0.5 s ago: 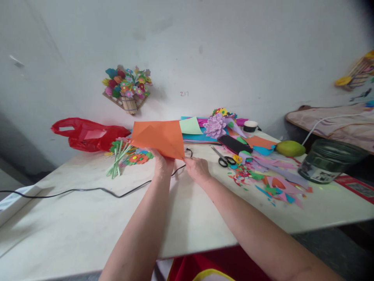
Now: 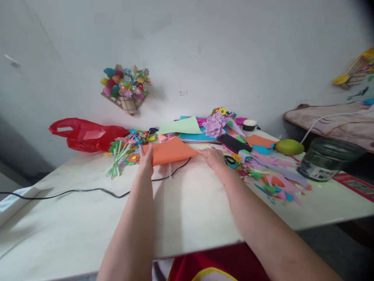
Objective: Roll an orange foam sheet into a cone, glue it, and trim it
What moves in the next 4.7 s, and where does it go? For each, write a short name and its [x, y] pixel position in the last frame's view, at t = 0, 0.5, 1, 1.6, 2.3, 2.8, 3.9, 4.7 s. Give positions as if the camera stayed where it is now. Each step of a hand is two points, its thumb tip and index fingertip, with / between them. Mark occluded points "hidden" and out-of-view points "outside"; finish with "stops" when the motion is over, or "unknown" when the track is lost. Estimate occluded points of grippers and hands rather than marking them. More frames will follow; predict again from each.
right hand: [203, 153]/[197, 150] [201, 156]/[196, 156] [200, 158]/[196, 158] [200, 158]/[196, 159] [198, 161]/[194, 158] [196, 158]/[196, 163] [193, 159]/[192, 160] [193, 160]/[194, 161]

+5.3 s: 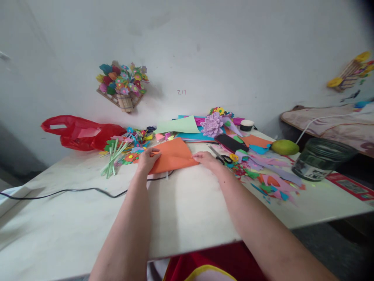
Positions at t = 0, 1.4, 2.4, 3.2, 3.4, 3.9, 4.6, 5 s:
orange foam sheet: [173, 155] [168, 155] [170, 147] [169, 144] stops
left hand: [160, 154]/[158, 152] [203, 163]/[200, 175] [175, 151]/[173, 150] [174, 149]/[175, 147] [179, 151]/[177, 149] [178, 154]/[176, 150] unknown
right hand: [194, 159]/[191, 158] [193, 162]/[191, 161] [183, 161]/[182, 159] [182, 161]/[187, 166] [180, 162]/[186, 167] [182, 163]/[181, 165] stops

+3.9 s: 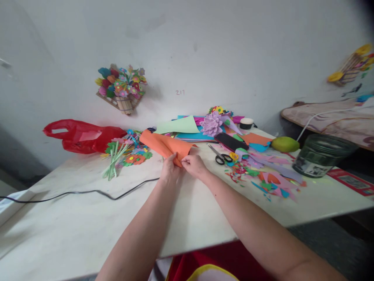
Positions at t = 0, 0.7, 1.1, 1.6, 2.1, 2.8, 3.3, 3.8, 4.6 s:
right hand: [182, 163]/[181, 165] [182, 165]/[182, 164] [182, 166]/[182, 165] [183, 169]/[184, 169] [179, 168]/[181, 168] [176, 164]/[178, 166] stops

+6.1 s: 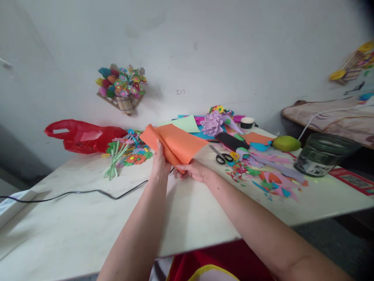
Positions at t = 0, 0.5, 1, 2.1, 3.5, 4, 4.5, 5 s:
orange foam sheet: [173, 144] [169, 143] [176, 141] [171, 140] [171, 146] [174, 150] [173, 152] [139, 138]
left hand: [159, 140]/[165, 138] [172, 141]/[166, 138] [173, 143]/[174, 142] [161, 148]/[161, 145] [158, 157]/[163, 152] [161, 159]/[164, 155] [157, 160]/[160, 156] [146, 147]/[144, 144]
right hand: [176, 166]/[174, 166] [174, 168]/[173, 155] [178, 164]/[174, 156] [194, 144]/[194, 138] [170, 167]/[165, 165] [168, 169]/[164, 162] [169, 170]/[165, 166] [179, 156]/[177, 145]

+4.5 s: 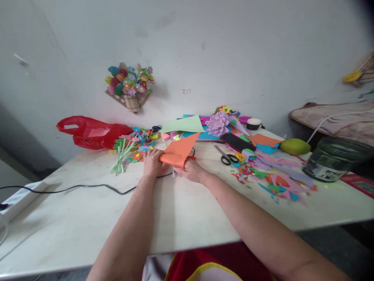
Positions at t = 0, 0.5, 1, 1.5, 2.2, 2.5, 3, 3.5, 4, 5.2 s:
orange foam sheet: [178, 151] [146, 136] [161, 140] [164, 141] [165, 141] [165, 139] [161, 146] [162, 145] [166, 140] [167, 143]
left hand: [162, 158]/[165, 155] [152, 145]/[151, 142] [161, 146]/[160, 144] [166, 146]/[166, 145] [150, 145]/[164, 139] [158, 143]/[161, 140] [164, 146]/[163, 145] [165, 145]/[165, 143] [158, 143]/[166, 141] [152, 145]/[165, 140]
right hand: [174, 168]/[171, 164] [185, 154]/[183, 144] [178, 164]/[173, 163] [176, 164]/[177, 161] [175, 161]/[179, 165] [177, 160]/[177, 165] [178, 166]/[173, 163] [181, 164]/[177, 162] [179, 165]/[179, 167] [183, 165]/[185, 166]

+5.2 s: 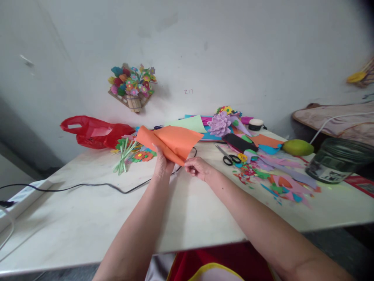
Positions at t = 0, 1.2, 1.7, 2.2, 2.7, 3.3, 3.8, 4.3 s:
orange foam sheet: [169, 143] [164, 147] [164, 148] [167, 149] [167, 147] [167, 144] [163, 149] [164, 150]
left hand: [154, 145]/[167, 140] [153, 145]/[162, 142] [156, 146]/[162, 145] [158, 146]/[163, 145] [154, 145]/[162, 142] [151, 145]/[161, 140] [155, 145]/[160, 144] [157, 146]/[162, 145]
right hand: [185, 165]/[187, 166] [184, 161]/[183, 164] [181, 165]/[176, 163] [181, 169]/[180, 176] [179, 170]/[181, 175] [180, 168]/[178, 171] [181, 164]/[177, 163] [181, 165]/[180, 170]

